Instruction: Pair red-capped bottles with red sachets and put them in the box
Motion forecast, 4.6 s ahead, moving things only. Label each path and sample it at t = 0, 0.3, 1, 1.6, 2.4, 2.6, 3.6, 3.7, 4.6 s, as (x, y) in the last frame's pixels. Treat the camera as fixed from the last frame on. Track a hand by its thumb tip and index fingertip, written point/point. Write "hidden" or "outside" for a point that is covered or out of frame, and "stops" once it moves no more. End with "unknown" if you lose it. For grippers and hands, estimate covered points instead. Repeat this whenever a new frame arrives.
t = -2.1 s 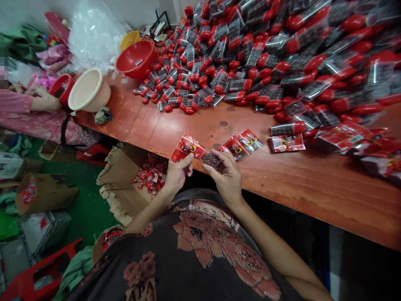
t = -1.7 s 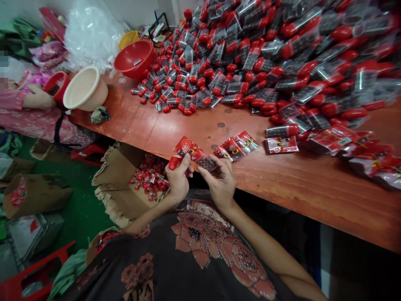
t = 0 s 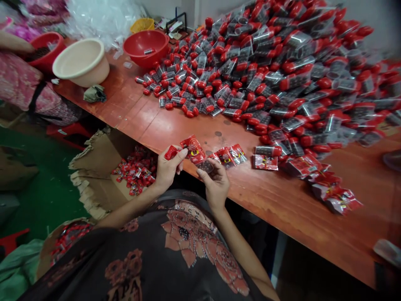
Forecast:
stack of red sachets: (172, 153) (180, 156) (176, 158) (183, 161) (175, 157) (178, 158) (183, 158) (182, 160) (180, 154)
left hand: (185, 150)/(184, 153) (198, 161)/(192, 161) (193, 157)/(188, 162) (200, 163)/(194, 167) (187, 153)/(187, 163) (194, 158)/(189, 164) (200, 163)/(192, 166) (198, 161)/(191, 168) (196, 155)/(190, 162)

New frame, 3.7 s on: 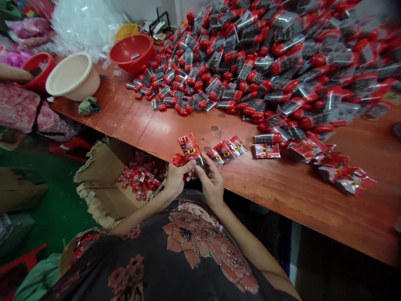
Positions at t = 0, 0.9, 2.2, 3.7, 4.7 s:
red-capped bottle: (198, 161) (200, 163) (203, 163) (237, 148) hidden
red sachet: (189, 146) (191, 151) (197, 152) (234, 144) (226, 148)
stack of red sachets: (179, 161) (176, 155) (183, 157) (197, 155) (164, 138)
left hand: (195, 160)/(190, 167) (192, 154)/(187, 162) (200, 159)/(193, 164) (204, 155)/(207, 148) (170, 133)/(168, 131)
right hand: (197, 168)/(200, 154) (199, 167)/(206, 154) (202, 171)/(206, 159) (241, 151)/(240, 144) (196, 102)/(199, 98)

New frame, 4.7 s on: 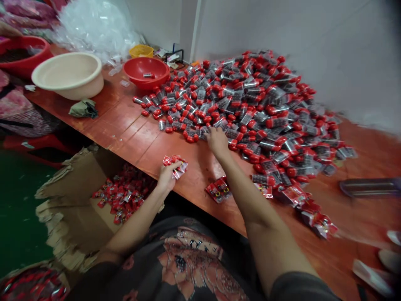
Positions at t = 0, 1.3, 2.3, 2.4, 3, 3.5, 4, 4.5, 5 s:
stack of red sachets: (175, 165) (191, 180) (192, 177) (191, 177) (192, 175) (191, 174) (191, 179) (190, 182) (190, 183)
red-capped bottle: (206, 131) (215, 189) (214, 189) (212, 190) (214, 192) (214, 196) (215, 193) stops
left hand: (183, 162)/(179, 158) (199, 173)/(198, 172) (205, 176)/(201, 175) (206, 176)/(200, 174) (209, 177)/(202, 173) (206, 175)/(201, 173) (210, 180)/(202, 177) (210, 181)/(201, 178) (211, 184)/(203, 180)
right hand: (207, 135)/(209, 131) (211, 194)/(214, 178) (211, 194)/(213, 179) (210, 195)/(211, 180) (212, 198)/(212, 185) (214, 199)/(213, 188) (213, 197)/(214, 186) stops

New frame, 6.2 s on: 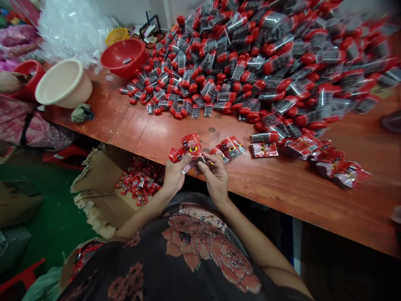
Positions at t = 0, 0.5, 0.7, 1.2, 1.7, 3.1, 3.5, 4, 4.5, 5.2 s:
stack of red sachets: (176, 156) (175, 154) (174, 153) (182, 160) (181, 156) (193, 165) (199, 173) (158, 184) (126, 187) (156, 154)
bunch of filled red sachets: (228, 149) (228, 149) (228, 149) (228, 149) (228, 149) (228, 149) (217, 155) (164, 170) (129, 174) hidden
red-capped bottle: (197, 160) (196, 158) (196, 159) (202, 161) (200, 164) (221, 161) hidden hidden hidden hidden
red sachet: (191, 145) (189, 148) (189, 148) (195, 152) (191, 153) (216, 155) (216, 156) hidden hidden hidden
left hand: (194, 155)/(190, 152) (194, 155)/(190, 152) (195, 155)/(190, 152) (198, 160)/(195, 157) (198, 160)/(195, 157) (204, 165)/(203, 161) (202, 164)/(203, 164) (157, 175)/(160, 174) (125, 179)/(125, 179) (161, 150)/(160, 148)
right hand: (200, 165)/(202, 153) (201, 164)/(200, 155) (198, 165)/(198, 152) (200, 167)/(205, 153) (202, 172)/(203, 160) (222, 166)/(224, 159) (213, 162)/(232, 136) (166, 180)/(160, 163) (130, 180)/(128, 166) (166, 150)/(164, 150)

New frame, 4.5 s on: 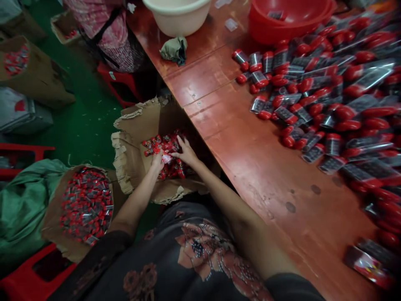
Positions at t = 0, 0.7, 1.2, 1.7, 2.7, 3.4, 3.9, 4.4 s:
stack of red sachets: (163, 156) (250, 170) (265, 171) (280, 179) (281, 208) (275, 198) (276, 201) (280, 205)
red-capped bottle: hidden hidden hidden hidden (319, 205) (311, 232) (318, 235) (314, 231)
handful of red-capped bottles: hidden hidden outside (329, 188) (334, 189) stops
left hand: (167, 148)/(166, 148) (265, 173)/(260, 167) (276, 174)/(274, 168) (293, 185)/(287, 177) (297, 215)/(288, 206) (286, 196)/(286, 195) (292, 199)/(293, 198) (295, 204)/(298, 201)
right hand: (173, 154)/(177, 138) (267, 176)/(262, 172) (370, 150)/(397, 143) (301, 182)/(319, 170) (305, 214)/(301, 199) (314, 237)/(304, 224) (315, 240)/(311, 225) (307, 237)/(316, 219)

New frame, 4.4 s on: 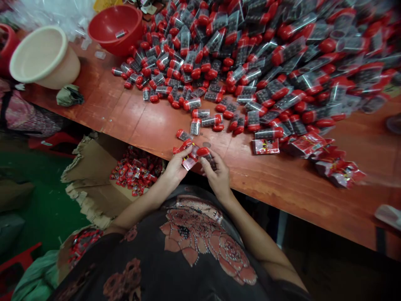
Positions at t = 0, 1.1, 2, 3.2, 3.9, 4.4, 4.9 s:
stack of red sachets: (185, 154) (181, 149) (185, 150) (178, 148) (189, 153) (185, 153) (167, 149)
red-capped bottle: (206, 155) (207, 156) (205, 156) (201, 159) (209, 156) (228, 152) (228, 152)
red sachet: (192, 151) (196, 148) (197, 150) (193, 148) (203, 150) (225, 149) (225, 149)
left hand: (192, 146)/(192, 143) (199, 149)/(193, 143) (202, 159)/(197, 151) (198, 153)/(189, 143) (202, 155)/(199, 148) (196, 153)/(193, 150) (173, 144)/(170, 142)
right hand: (204, 161)/(204, 147) (204, 160)/(207, 151) (202, 165)/(207, 147) (205, 165)/(206, 154) (214, 160)/(214, 150) (200, 158)/(199, 150) (184, 138)/(184, 136)

